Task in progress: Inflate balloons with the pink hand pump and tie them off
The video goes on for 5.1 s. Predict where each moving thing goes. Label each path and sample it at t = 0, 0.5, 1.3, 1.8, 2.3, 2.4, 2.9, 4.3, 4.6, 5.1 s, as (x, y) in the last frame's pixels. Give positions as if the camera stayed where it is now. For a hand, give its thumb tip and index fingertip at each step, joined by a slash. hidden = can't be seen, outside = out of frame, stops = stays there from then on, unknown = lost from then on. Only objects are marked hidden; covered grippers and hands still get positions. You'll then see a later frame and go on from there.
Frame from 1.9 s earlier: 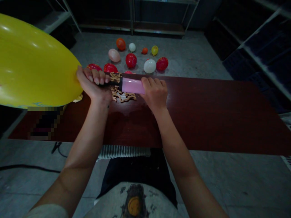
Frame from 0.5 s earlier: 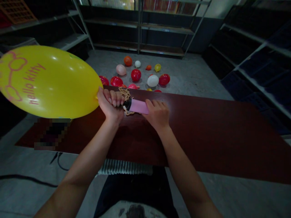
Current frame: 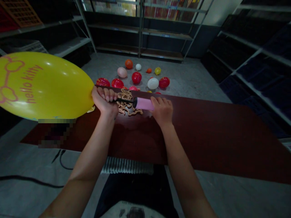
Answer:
yellow Hello Kitty balloon: (45, 86) (34, 91) (59, 83) (51, 87) (39, 90) (40, 90) (63, 79) (45, 88) (59, 86) (56, 82)
pink hand pump: (143, 104) (152, 103) (142, 105) (145, 103) (153, 102) (154, 102) (145, 103) (155, 102) (146, 103) (140, 103)
left hand: (96, 85)/(102, 98) (85, 85)/(92, 98) (107, 84)/(115, 101) (103, 85)/(106, 98) (84, 84)/(92, 96) (84, 84)/(92, 97) (103, 82)/(112, 99) (87, 82)/(94, 96) (100, 83)/(106, 99) (105, 80)/(113, 99)
right hand: (151, 106)/(151, 99) (160, 105)/(161, 99) (146, 107)/(148, 102) (153, 105)/(152, 98) (162, 103)/(162, 96) (161, 103)/(161, 97) (152, 103)/(153, 98) (162, 102)/(162, 96) (155, 102)/(153, 97) (148, 104)/(147, 99)

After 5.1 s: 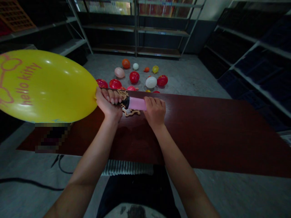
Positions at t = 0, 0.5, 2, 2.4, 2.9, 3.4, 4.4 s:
yellow Hello Kitty balloon: (45, 87) (38, 95) (34, 84) (23, 93) (23, 92) (40, 81) (32, 50)
pink hand pump: (136, 104) (146, 102) (141, 103) (150, 101) (152, 101) (144, 104) (161, 91)
left hand: (98, 82)/(108, 101) (93, 85)/(101, 100) (99, 85)/(106, 100) (88, 87)/(95, 100) (81, 85)/(89, 99) (103, 84)/(113, 99) (93, 55)/(103, 75)
right hand: (145, 104)/(144, 98) (155, 104)/(154, 97) (149, 104)/(148, 98) (158, 102)/(157, 96) (161, 101)/(160, 95) (151, 105)/(151, 99) (168, 94)/(168, 89)

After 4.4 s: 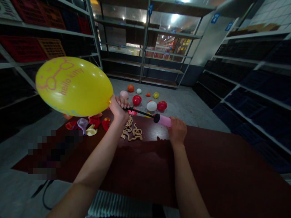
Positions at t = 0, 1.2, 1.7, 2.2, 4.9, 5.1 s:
yellow Hello Kitty balloon: (75, 87) (88, 101) (78, 97) (76, 98) (160, 105) (159, 103)
pink hand pump: (164, 121) (148, 123) (150, 123) (156, 123) (140, 156) (140, 156)
left hand: (114, 90)/(118, 104) (123, 97)/(129, 108) (114, 94)/(119, 104) (115, 96)/(120, 105) (149, 123)/(147, 125) (149, 122)/(148, 123)
right hand: (170, 123)/(169, 118) (155, 124)/(157, 119) (161, 124)/(162, 118) (163, 123)/(166, 119) (153, 123)/(150, 121) (153, 123)/(150, 121)

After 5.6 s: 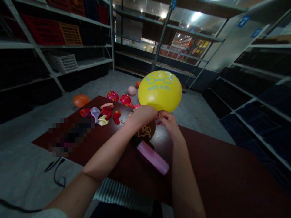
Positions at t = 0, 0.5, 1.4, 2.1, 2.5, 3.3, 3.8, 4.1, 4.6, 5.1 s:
yellow Hello Kitty balloon: (160, 91) (163, 95) (174, 98) (169, 98) (160, 100) (153, 104) (155, 101) (160, 108) (155, 105) (154, 104)
tan elastic band: hidden hidden hidden (143, 114) (148, 124) hidden hidden hidden (160, 124) (159, 123)
right hand: (157, 114)/(155, 115) (158, 118)/(157, 119) (163, 121)/(160, 121) (157, 123)/(154, 122) (151, 127)/(148, 125) (154, 127)/(150, 126) (153, 127)/(151, 126) (154, 128)/(149, 117) (156, 125)/(155, 123) (162, 122)/(162, 124)

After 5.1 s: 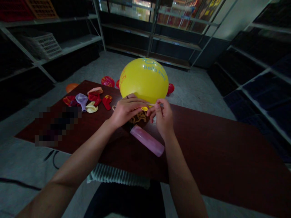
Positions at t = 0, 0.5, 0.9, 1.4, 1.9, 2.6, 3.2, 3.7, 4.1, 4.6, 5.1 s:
yellow Hello Kitty balloon: (144, 81) (147, 82) (153, 84) (156, 85) (161, 89) (141, 82) (153, 85) (152, 84) (157, 86) stops
tan elastic band: (152, 105) (143, 105) (146, 106) (142, 108) (140, 112) (161, 110) (151, 110) (145, 104) (147, 113) (143, 110) (140, 101)
left hand: (146, 109)/(149, 108) (141, 96)/(141, 96) (146, 103)/(147, 102) (145, 98)/(144, 100) (147, 100)/(146, 101) (153, 118)/(158, 119) (148, 110)/(148, 106) (143, 102)/(142, 102) (149, 112)/(146, 113) (147, 105)/(148, 107) (143, 98)/(139, 109)
right hand: (155, 102)/(155, 105) (146, 109)/(145, 110) (146, 107)/(145, 112) (138, 111)/(136, 117) (137, 113)/(138, 119) (163, 102)/(165, 109) (154, 105)/(156, 115) (149, 108)/(146, 112) (151, 111)/(147, 107) (143, 112)/(141, 115) (142, 110)/(140, 113)

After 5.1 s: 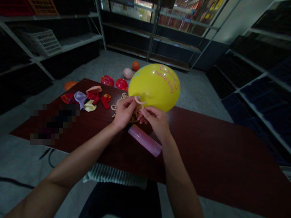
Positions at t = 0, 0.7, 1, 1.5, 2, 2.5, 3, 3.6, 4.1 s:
yellow Hello Kitty balloon: (155, 88) (149, 83) (150, 85) (158, 82) (161, 82) (150, 75) (152, 81) (156, 82) (157, 82)
tan elastic band: (139, 101) (148, 106) (144, 106) (146, 107) (147, 109) (145, 109) (137, 103) (131, 101) (138, 103)
left hand: (141, 98)/(137, 109) (146, 107)/(151, 104) (145, 106)/(145, 107) (145, 108)/(146, 108) (145, 111)/(145, 107) (143, 110)/(144, 108) (135, 100)/(134, 102) (125, 88)/(126, 98) (140, 98)/(132, 94)
right hand: (141, 109)/(139, 112) (151, 106)/(148, 105) (151, 107)/(147, 106) (150, 109)/(146, 106) (151, 109)/(146, 108) (148, 106)/(146, 107) (144, 108)/(142, 111) (140, 111)/(140, 115) (143, 109)/(142, 113)

